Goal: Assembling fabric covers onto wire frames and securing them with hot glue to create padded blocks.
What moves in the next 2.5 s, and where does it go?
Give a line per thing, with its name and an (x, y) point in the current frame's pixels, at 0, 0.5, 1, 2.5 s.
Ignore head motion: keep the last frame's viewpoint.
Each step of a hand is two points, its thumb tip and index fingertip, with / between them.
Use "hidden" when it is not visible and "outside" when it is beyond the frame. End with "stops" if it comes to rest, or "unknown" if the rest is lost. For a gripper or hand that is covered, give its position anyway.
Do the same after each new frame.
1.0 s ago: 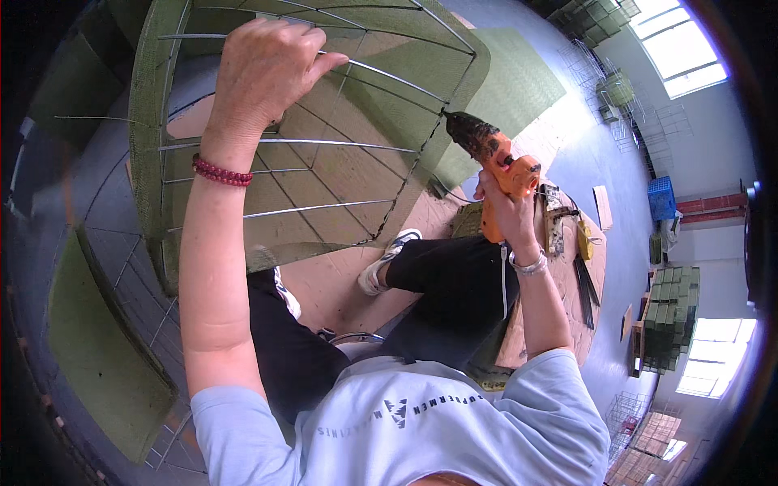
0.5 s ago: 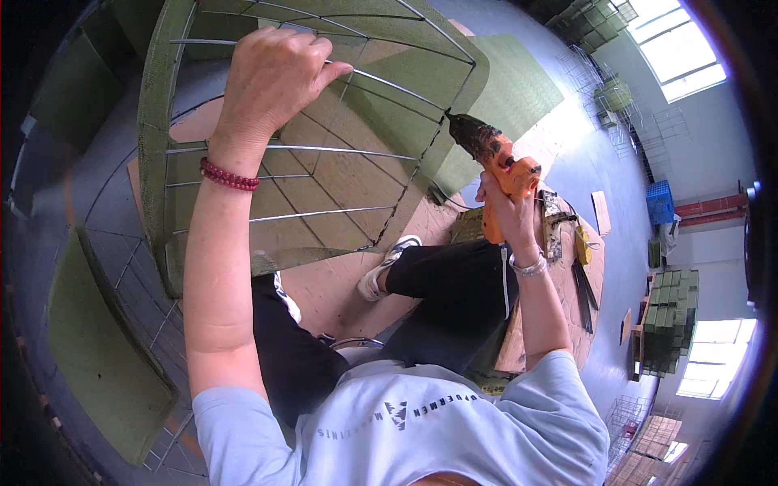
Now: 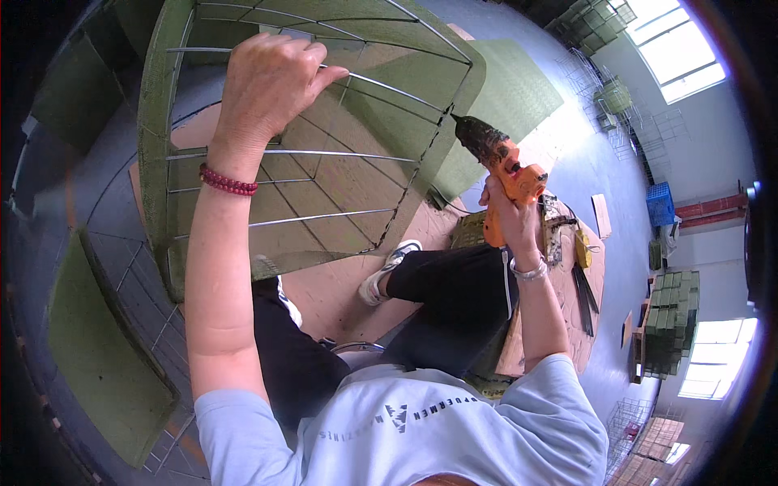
wire frame with green fabric cover: (312, 141) (310, 139) (304, 140) (321, 85)
orange hot glue gun: (507, 168) (504, 157) (519, 164) (558, 245)
left hand: (346, 73)/(302, 72) (346, 73)/(303, 71) (340, 73)/(296, 74) outside
right hand: (488, 179)/(490, 180) (484, 168)/(486, 170) (504, 177)/(504, 178) (562, 232)/(558, 237)

